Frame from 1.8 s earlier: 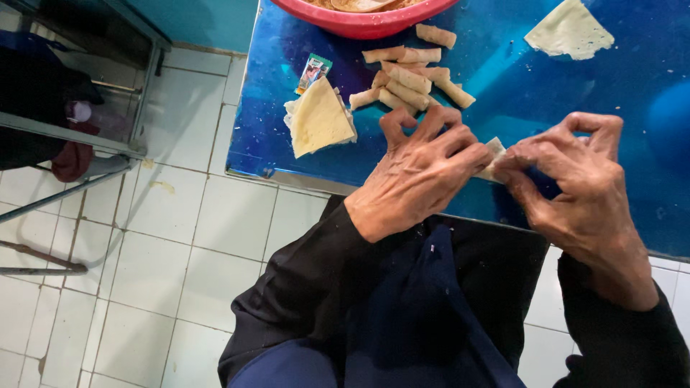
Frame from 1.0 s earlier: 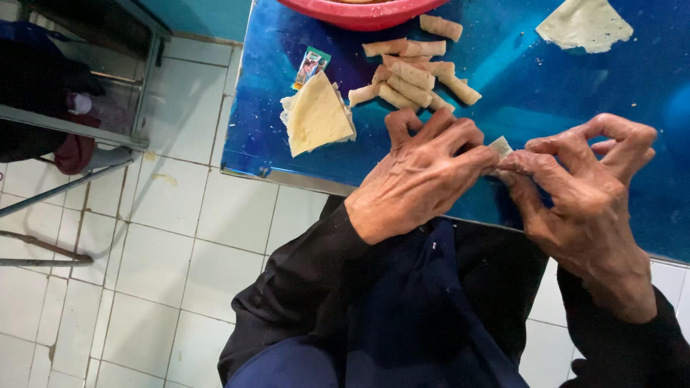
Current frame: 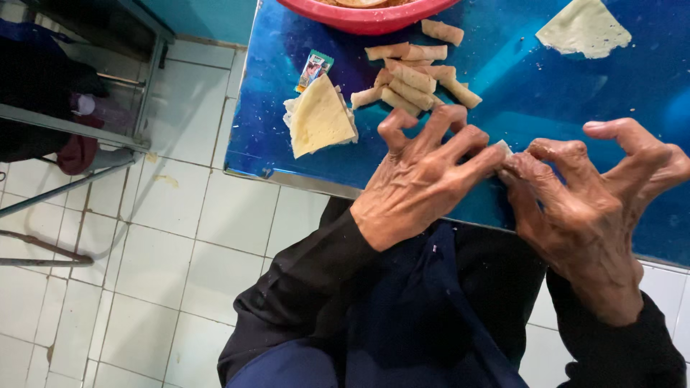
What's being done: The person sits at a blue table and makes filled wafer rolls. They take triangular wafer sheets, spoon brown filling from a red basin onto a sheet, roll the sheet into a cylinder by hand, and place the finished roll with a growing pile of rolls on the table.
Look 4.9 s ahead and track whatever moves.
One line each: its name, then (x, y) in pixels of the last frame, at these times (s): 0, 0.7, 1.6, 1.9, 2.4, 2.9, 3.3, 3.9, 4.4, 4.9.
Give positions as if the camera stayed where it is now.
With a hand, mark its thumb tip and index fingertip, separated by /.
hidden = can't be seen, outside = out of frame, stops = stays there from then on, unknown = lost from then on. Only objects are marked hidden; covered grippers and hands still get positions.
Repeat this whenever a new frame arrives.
small filled wafer roll: (503, 155) (500, 147) (495, 84) (447, 49) (412, 59) stops
triangular wafer sheet: (583, 30) (583, 30) (583, 30) (583, 30) (583, 30) (581, 14) (532, 123) (505, 169) stops
left hand: (474, 167)/(498, 147) (464, 157)/(493, 121) (397, 129)/(382, 74) (394, 130)/(381, 70) (398, 132)/(383, 73) (398, 135)/(383, 74) (406, 140)/(391, 87) (464, 189)/(473, 174) (475, 201)/(475, 175) (484, 197)/(486, 176)
right hand: (514, 173)/(519, 163) (509, 183)/(517, 149) (535, 105)/(536, 87) (498, 70)/(496, 51) (619, 53)/(616, 39) (599, 37)/(616, 26) (548, 144)/(567, 140) (549, 176)/(550, 174) outside outside

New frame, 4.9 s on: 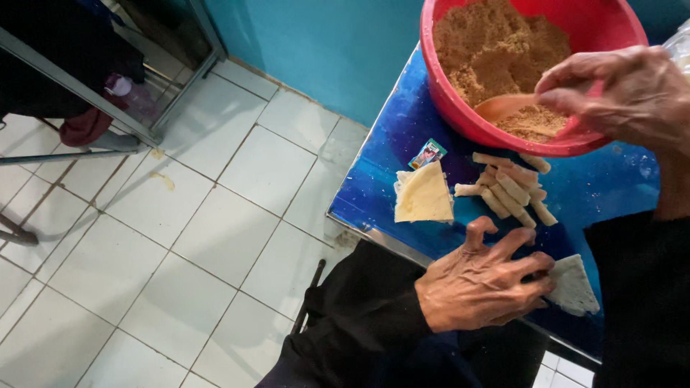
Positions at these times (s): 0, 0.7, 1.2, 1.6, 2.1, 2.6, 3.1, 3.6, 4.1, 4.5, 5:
white plastic spoon: (523, 103) (556, 82) (591, 109) (560, 114) (563, 100) (639, 226) (624, 297) (615, 302) (616, 301) (677, 167) (547, 137)
left hand: (537, 304)/(544, 285) (538, 302)/(549, 281) (539, 300)/(540, 279) (537, 301)/(542, 281) (536, 301)/(542, 281) (528, 300)/(537, 282) (531, 303)/(537, 261) (529, 293)/(531, 263) (527, 291)/(533, 263) (525, 291)/(539, 264) (522, 285)/(525, 262)
right hand: (538, 102)/(543, 86) (610, 62)/(592, 70) (643, 98)/(622, 106) (609, 97)/(592, 96) (619, 83)/(595, 87) outside/(669, 226) (647, 307)/(646, 302) (648, 334)/(637, 314) (655, 340)/(644, 322) (686, 225)/(688, 211) (621, 277)/(622, 263)

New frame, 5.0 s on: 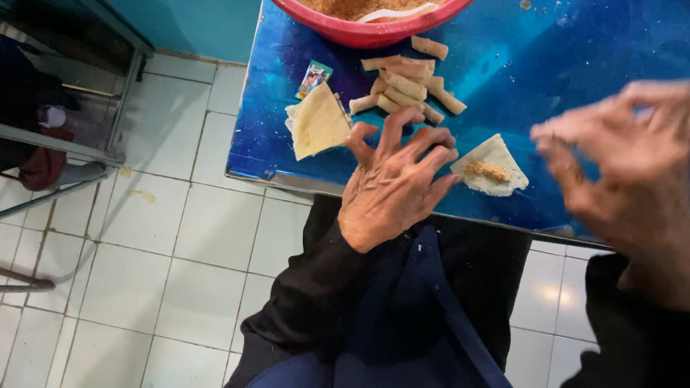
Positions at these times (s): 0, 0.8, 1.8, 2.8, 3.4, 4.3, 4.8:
triangular wafer sheet: (491, 168) (496, 169) (496, 166) (498, 156) (496, 151) (502, 152) (495, 128)
left hand: (451, 182)/(447, 159) (468, 174)/(469, 165) (473, 178)/(470, 175) (482, 166)/(479, 164) (475, 159)/(489, 153) (478, 148)/(492, 143) (444, 145)/(464, 102)
right hand: (543, 143)/(541, 128) (520, 189)/(528, 177) (495, 211)/(504, 176) (505, 177)/(505, 162) (500, 179)/(504, 157) (509, 162)/(518, 155) (500, 168)/(520, 128)

